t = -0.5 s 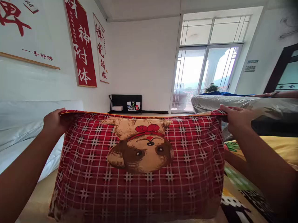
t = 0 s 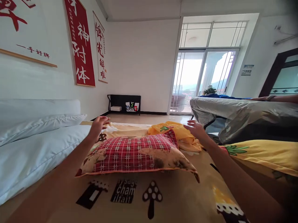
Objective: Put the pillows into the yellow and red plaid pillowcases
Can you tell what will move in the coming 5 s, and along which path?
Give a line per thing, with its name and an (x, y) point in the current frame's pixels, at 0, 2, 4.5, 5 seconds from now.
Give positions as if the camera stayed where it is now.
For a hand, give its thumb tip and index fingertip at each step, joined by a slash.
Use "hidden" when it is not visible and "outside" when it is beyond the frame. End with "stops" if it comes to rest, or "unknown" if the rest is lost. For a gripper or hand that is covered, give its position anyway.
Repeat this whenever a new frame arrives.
red plaid pillow: (138, 155) (138, 155) (136, 176) (135, 171)
left hand: (107, 117)/(107, 118) (120, 162)/(124, 154) unknown
right hand: (183, 124)/(186, 122) (166, 151)/(165, 148) (209, 202)/(206, 198) unknown

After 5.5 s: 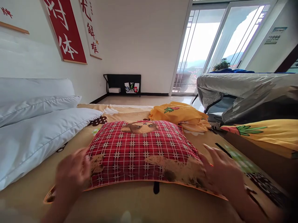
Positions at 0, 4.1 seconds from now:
red plaid pillow: (139, 153) (146, 157)
left hand: (100, 153)/(102, 143) (90, 153)/(98, 149)
right hand: (193, 150)/(193, 140) (213, 138)/(207, 138)

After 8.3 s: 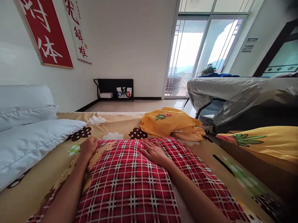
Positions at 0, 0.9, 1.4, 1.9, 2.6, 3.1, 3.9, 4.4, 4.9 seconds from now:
red plaid pillow: (137, 185) (125, 178) (129, 177) (134, 178) (129, 182) (127, 183) (127, 182) (128, 183) (130, 185)
left hand: (98, 139)/(100, 141) (152, 137)/(155, 138) (151, 141)/(153, 142) (150, 136)/(151, 142) (168, 147)/(164, 158) (163, 147)/(166, 146) (164, 145)/(169, 146) (163, 145)/(167, 149) (164, 146)/(167, 151)
right hand: (139, 150)/(139, 142) (155, 145)/(151, 141) (172, 142)/(169, 142) (162, 152)/(158, 142) (175, 162)/(172, 151) (175, 155)/(170, 151) (174, 155)/(167, 149) (173, 157)/(165, 149) (174, 158)/(165, 150)

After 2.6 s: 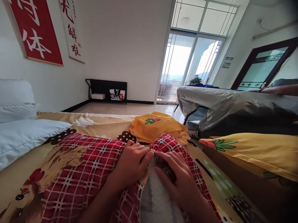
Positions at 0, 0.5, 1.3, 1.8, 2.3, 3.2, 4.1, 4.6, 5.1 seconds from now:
red plaid pillow: (108, 189) (106, 189) (106, 189) (108, 190) (109, 192) (111, 193) (111, 193) (92, 201) (70, 210)
left hand: (152, 151)/(148, 163) (148, 151)/(151, 150) (149, 149)/(154, 150) (148, 150)/(152, 153) (149, 150)/(152, 155) (151, 152)/(152, 156) (152, 151)/(151, 160) (144, 150)/(143, 158) (130, 149)/(128, 159)
right hand: (158, 167)/(155, 155) (158, 160)/(154, 155) (158, 160)/(152, 153) (157, 162)/(150, 154) (158, 162)/(150, 154) (157, 160)/(153, 161) (156, 163)/(152, 162) (147, 161)/(142, 160) (135, 159)/(135, 158)

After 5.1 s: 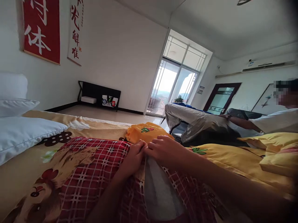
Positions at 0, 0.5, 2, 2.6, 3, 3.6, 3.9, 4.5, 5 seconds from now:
left hand: (148, 146)/(145, 153) (144, 142)/(143, 151) (157, 157)/(151, 160) (156, 156)/(152, 168) (153, 152)/(154, 160) (147, 152)/(156, 149) (140, 146)/(147, 143) (131, 139)/(135, 138) (127, 143)/(131, 140)
right hand: (150, 153)/(149, 153) (150, 158)/(150, 160) (161, 146)/(161, 152) (157, 147)/(158, 152) (158, 149)/(159, 152) (157, 153)/(154, 156) (153, 162)/(152, 163) (150, 174)/(150, 175) (145, 199)/(147, 199)

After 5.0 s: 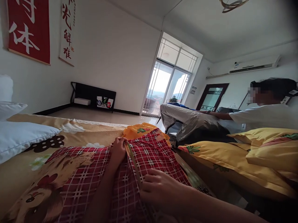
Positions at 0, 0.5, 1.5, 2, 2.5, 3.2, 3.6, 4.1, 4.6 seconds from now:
red plaid pillow: (107, 190) (114, 191) (121, 200) (117, 202) (116, 199) stops
left hand: (123, 144)/(128, 141) (150, 179)/(163, 183) (151, 192)/(156, 194) (148, 209)/(154, 208) (159, 196)/(155, 196) (151, 192)/(153, 192) (157, 198)/(159, 194) (155, 203)/(155, 203) outside
right hand: (142, 200)/(145, 200) (158, 187)/(157, 188) (163, 198)/(162, 200) (161, 195)/(158, 198) (161, 187)/(162, 190) (163, 180)/(161, 184) (164, 180)/(163, 184) stops

